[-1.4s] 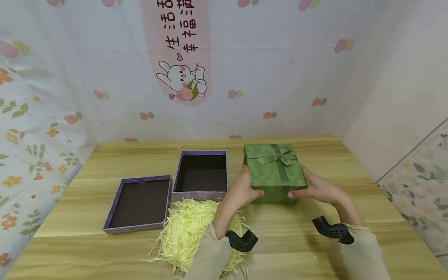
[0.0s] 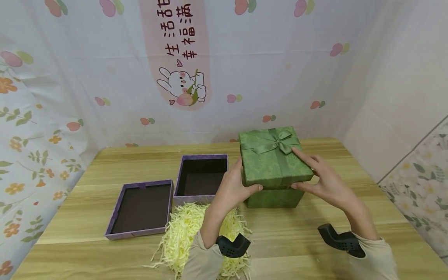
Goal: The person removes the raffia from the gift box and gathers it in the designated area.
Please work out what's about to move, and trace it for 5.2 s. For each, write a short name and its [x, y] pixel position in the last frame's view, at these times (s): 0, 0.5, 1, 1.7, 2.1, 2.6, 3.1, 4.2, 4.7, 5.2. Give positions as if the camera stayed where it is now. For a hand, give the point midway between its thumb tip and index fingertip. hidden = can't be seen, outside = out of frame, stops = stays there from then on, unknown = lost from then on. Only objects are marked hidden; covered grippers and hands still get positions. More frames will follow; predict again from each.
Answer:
green gift box lid with bow: [274, 156] [283, 154] [285, 156] [297, 155] [300, 158] [300, 171] [297, 173] [275, 148] [287, 144] [297, 142]
left hand: [254, 169] [266, 174] [259, 171] [239, 169] [249, 178] [261, 184] [262, 184] [250, 162] [250, 156] [259, 172]
right hand: [296, 168] [309, 166] [320, 165] [332, 164] [331, 173] [344, 181] [346, 173] [319, 160] [331, 155] [340, 149]

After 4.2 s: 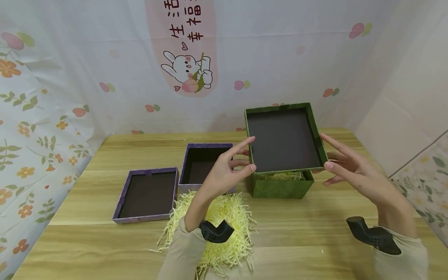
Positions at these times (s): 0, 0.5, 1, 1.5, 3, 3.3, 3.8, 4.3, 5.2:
green gift box lid with bow: [284, 138] [299, 134] [306, 132] [332, 131] [326, 161] stops
bunch of yellow raffia: [280, 176] [280, 176] [280, 176] [280, 176] [280, 176] [280, 176] [280, 176] [280, 176] [263, 163]
left hand: [257, 153] [257, 145] [266, 163] [264, 168] stops
right hand: [330, 151] [343, 147] [354, 141] [381, 144] [369, 169] [377, 155] [284, 149] [265, 158] [262, 167]

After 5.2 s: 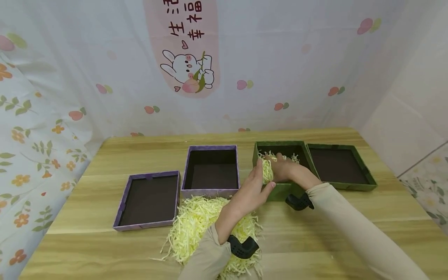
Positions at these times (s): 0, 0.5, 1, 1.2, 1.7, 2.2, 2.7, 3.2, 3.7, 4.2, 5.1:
bunch of yellow raffia: [272, 167] [268, 168] [271, 166] [267, 168] [267, 168] [271, 168] [284, 156] [299, 154] [316, 168] [320, 206] [294, 232]
left hand: [270, 170] [269, 170] [279, 156] [277, 153] [268, 160] stops
right hand: [266, 169] [264, 169] [268, 167] [270, 169] [268, 170] [274, 163] [285, 145] [300, 142] [310, 152] [313, 191] [296, 223]

